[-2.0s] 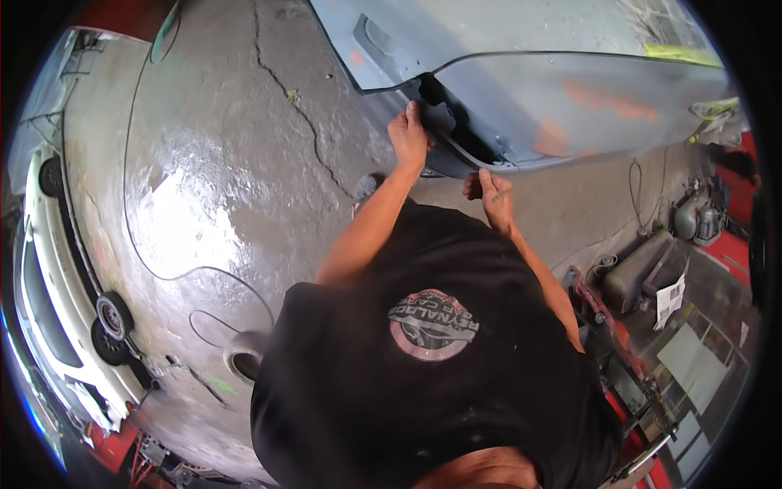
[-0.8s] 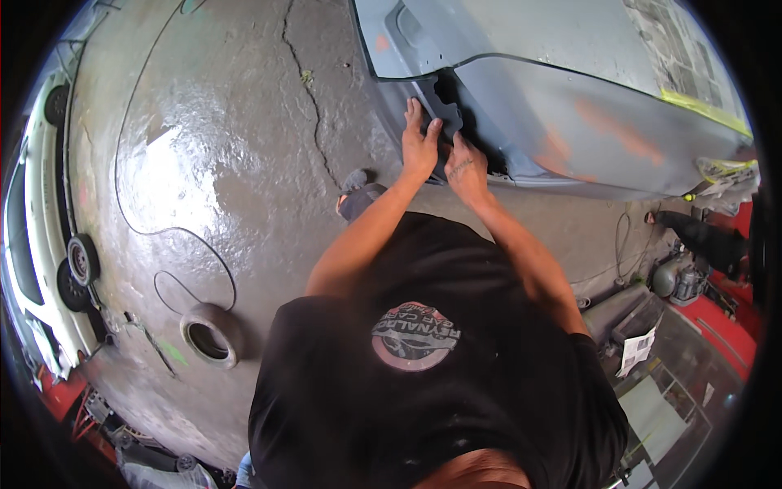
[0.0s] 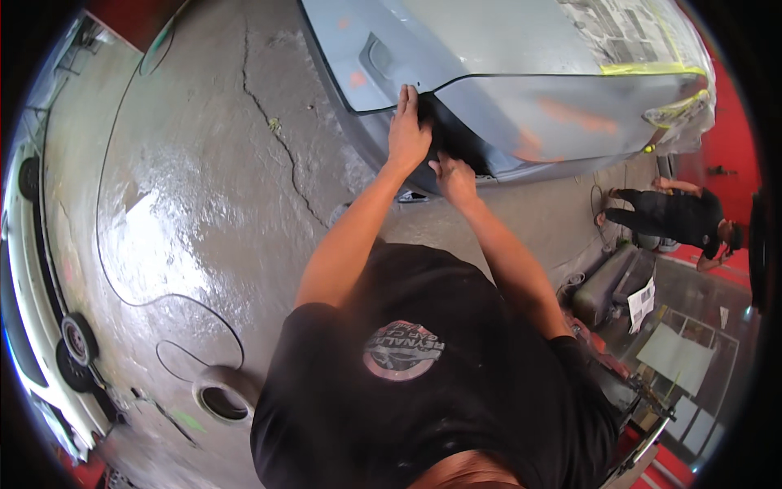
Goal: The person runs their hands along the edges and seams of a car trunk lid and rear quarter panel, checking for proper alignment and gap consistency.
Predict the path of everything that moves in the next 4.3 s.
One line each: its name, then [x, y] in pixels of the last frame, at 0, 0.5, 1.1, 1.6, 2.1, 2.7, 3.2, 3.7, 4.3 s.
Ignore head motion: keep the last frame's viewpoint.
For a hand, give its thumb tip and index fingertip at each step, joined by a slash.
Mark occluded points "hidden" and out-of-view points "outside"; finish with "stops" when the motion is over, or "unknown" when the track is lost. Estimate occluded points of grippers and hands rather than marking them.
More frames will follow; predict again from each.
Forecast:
gray primed rear bumper cover: [379, 141] [383, 145] [372, 141] [376, 144] [377, 149] [459, 180] [454, 173] [386, 176] [380, 148]
left hand: [428, 119]/[409, 87] [440, 124]/[420, 88] [422, 108]/[404, 75] [439, 101]/[417, 69] [459, 141]/[424, 93] [445, 135]/[410, 88] [458, 148]/[427, 97] [432, 146]/[419, 108] [314, 232]/[314, 226]
right hand: [430, 164]/[440, 158] [432, 167]/[440, 156] [436, 168]/[443, 158] [438, 168]/[447, 162] [433, 172]/[440, 158] [420, 169]/[427, 154] [417, 172]/[424, 158] [421, 166]/[427, 152] [427, 168]/[435, 156]

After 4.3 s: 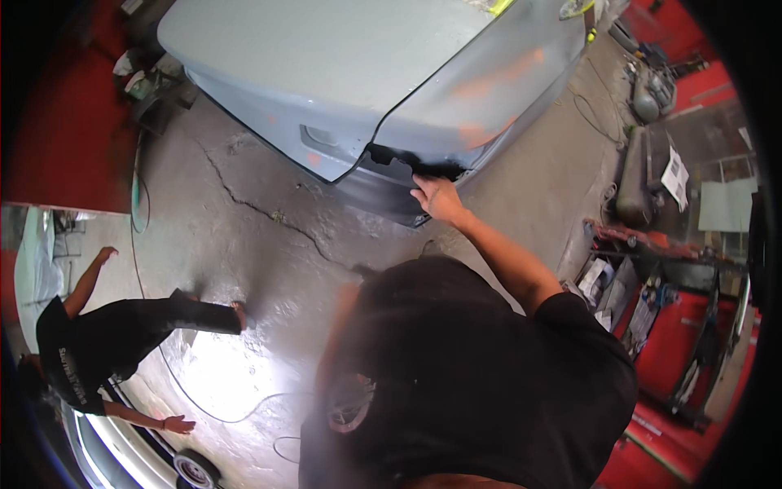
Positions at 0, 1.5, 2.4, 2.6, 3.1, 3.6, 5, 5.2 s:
gray primed rear bumper cover: [373, 189] [369, 209] stops
left hand: [358, 292]/[355, 287] [332, 267]/[332, 265] [252, 253]/[254, 251] [228, 257]/[229, 259] [241, 208]/[242, 208] [198, 144]/[202, 146] [169, 20]/[172, 15] [176, 13]/[179, 9]
right hand: [414, 193]/[414, 179] [412, 135]/[419, 92] [339, 115]/[348, 92] [364, 102]/[387, 86] [364, 80]/[397, 76] [374, 104]/[410, 117] [331, 124]/[353, 137] [320, 122]/[343, 136]

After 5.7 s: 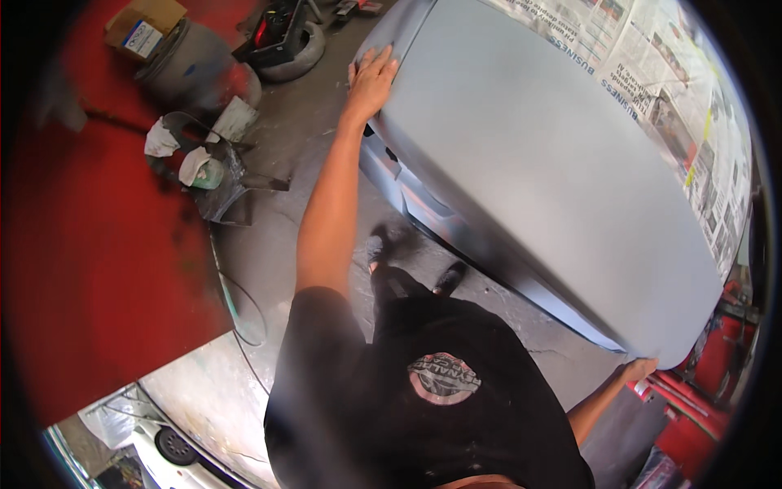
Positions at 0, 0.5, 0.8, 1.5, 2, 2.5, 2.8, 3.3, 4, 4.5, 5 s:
left hand: [397, 65]/[386, 49] [404, 104]/[406, 79] [409, 129]/[409, 95] [391, 81]/[386, 58] [415, 172]/[416, 159] [419, 162]/[423, 158] [419, 165]/[425, 159] [413, 168]/[417, 153] [399, 158]/[405, 153] [399, 133]/[403, 107] [414, 105]/[415, 76]
right hand: [650, 353]/[651, 350] [564, 249]/[581, 229] [519, 215]/[546, 195] [526, 212]/[550, 192] [432, 157]/[426, 113] [431, 152]/[418, 106] [431, 155]/[418, 108] [426, 152]/[413, 105] [428, 156]/[417, 116] [425, 157]/[419, 119] [421, 157]/[418, 120]

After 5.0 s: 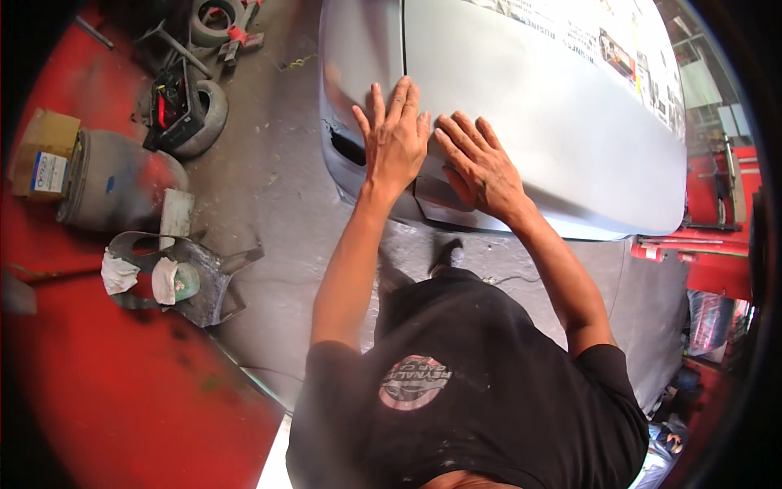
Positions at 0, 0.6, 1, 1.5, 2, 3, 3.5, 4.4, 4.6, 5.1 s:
left hand: [428, 118]/[412, 88] [419, 134]/[405, 103] [383, 108]/[367, 83] [408, 114]/[393, 84] [416, 116]/[392, 84] [440, 114]/[417, 76] [461, 175]/[441, 131] [413, 161]/[416, 119] [396, 144]/[393, 102] [480, 240]/[493, 218]
right hand: [455, 167]/[443, 132] [449, 167]/[440, 131] [447, 167]/[439, 133] [446, 161]/[438, 135] [447, 162]/[439, 136] [463, 147]/[458, 117] [478, 143]/[464, 116] [474, 141]/[461, 123] [475, 143]/[461, 122] [495, 192]/[478, 176]

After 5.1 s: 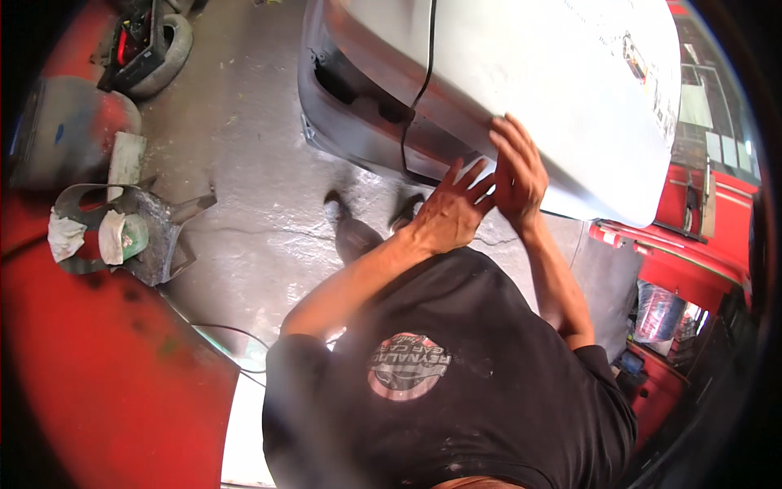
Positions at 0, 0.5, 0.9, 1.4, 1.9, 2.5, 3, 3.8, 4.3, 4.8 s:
left hand: [478, 202]/[495, 180] [429, 132]/[449, 81] [426, 124]/[409, 72] [417, 118]/[413, 75] [461, 119]/[449, 69] [448, 140]/[447, 98] [445, 138]/[439, 85] [472, 159]/[488, 126] [466, 109]/[467, 79] [442, 80]/[431, 46]
right hand: [505, 154]/[492, 134] [482, 167]/[504, 117] [452, 132]/[466, 74] [460, 172]/[470, 125] [524, 165]/[530, 131] [513, 167]/[527, 130] [512, 177]/[525, 139] [514, 178]/[523, 144] [592, 217]/[617, 201] [622, 222]/[641, 218]

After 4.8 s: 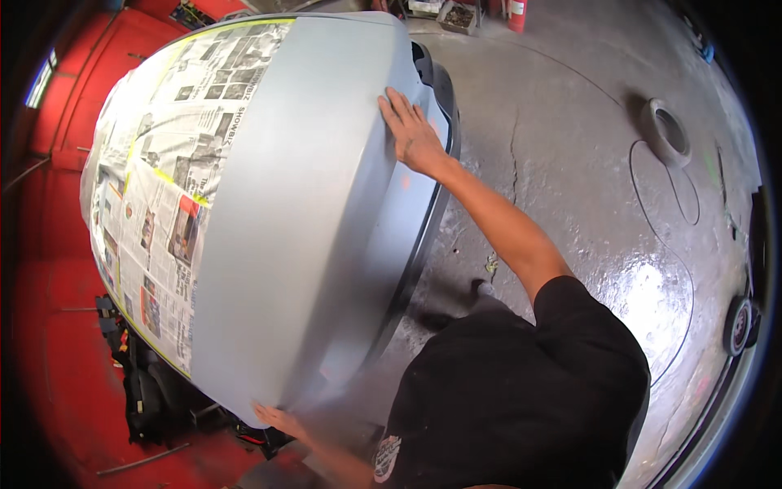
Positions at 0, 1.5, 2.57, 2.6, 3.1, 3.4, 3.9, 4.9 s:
left hand: [268, 408]/[254, 404] [267, 331]/[257, 337] [276, 321]/[265, 328] [276, 320]/[265, 327] [284, 307]/[270, 308] [293, 301]/[273, 300] [279, 390]/[271, 407] [262, 416]/[263, 427]
right hand: [401, 135]/[381, 100] [397, 67]/[390, 43] [384, 59]/[396, 41] [386, 51]/[397, 36] [425, 50]/[410, 26] [439, 33]/[427, 23] [345, 105]/[333, 98] [337, 117]/[331, 112]

